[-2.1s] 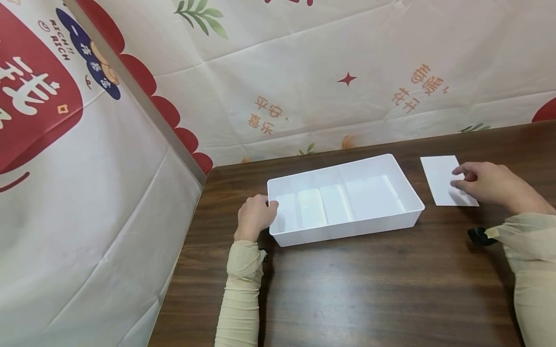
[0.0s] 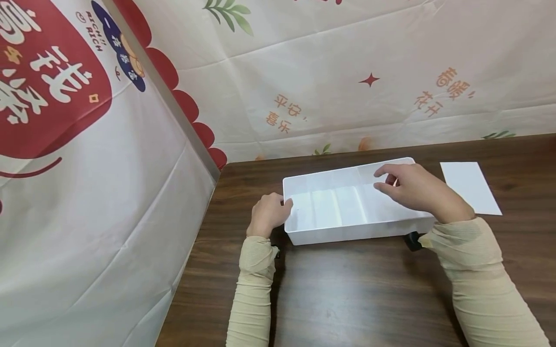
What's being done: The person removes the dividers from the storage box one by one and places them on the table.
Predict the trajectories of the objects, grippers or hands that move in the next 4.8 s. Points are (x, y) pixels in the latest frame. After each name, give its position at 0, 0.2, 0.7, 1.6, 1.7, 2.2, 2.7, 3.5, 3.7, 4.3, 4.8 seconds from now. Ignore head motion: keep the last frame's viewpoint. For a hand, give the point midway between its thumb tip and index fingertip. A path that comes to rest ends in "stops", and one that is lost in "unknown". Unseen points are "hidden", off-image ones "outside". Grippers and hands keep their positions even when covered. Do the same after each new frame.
right hand: (382, 183) (380, 185) (373, 186) (366, 194) (365, 195) (367, 196) stops

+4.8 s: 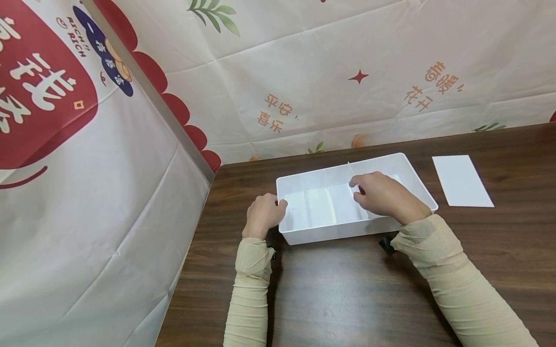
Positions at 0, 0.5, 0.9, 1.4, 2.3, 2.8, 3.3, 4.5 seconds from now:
right hand: (362, 190) (362, 189) (362, 189) (363, 188) (364, 187) (364, 185) (363, 183) (364, 179)

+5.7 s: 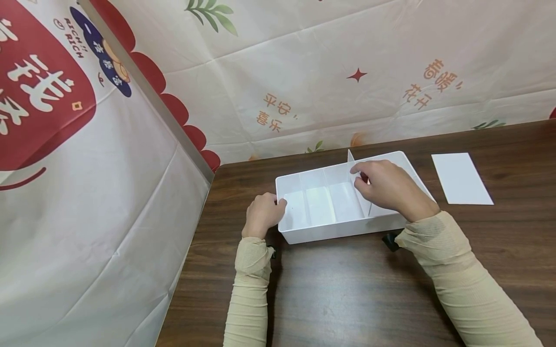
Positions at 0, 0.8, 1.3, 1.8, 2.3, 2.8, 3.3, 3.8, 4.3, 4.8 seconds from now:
white plastic divider: (359, 185) (359, 184) (360, 184) (360, 183) (360, 182) (361, 181) (362, 181) (362, 179) (363, 177) (368, 174)
right hand: (363, 176) (365, 175) (366, 174) (366, 173) (366, 172) (366, 172) (367, 171) (367, 170) (370, 167) (375, 164)

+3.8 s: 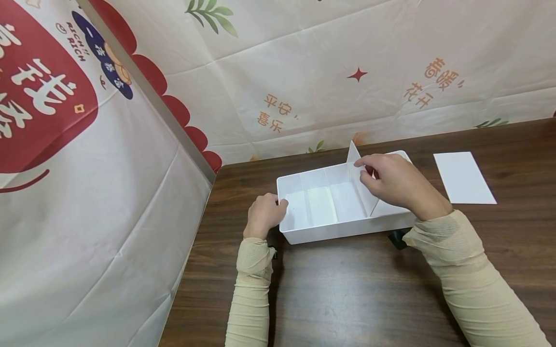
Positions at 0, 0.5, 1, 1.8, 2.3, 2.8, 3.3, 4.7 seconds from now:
white plastic divider: (362, 179) (364, 177) (368, 174) (374, 171) (393, 169) (427, 168) (459, 163) (529, 164)
right hand: (368, 170) (371, 166) (376, 164) (381, 161) (402, 160) (442, 158) (474, 152) (551, 147)

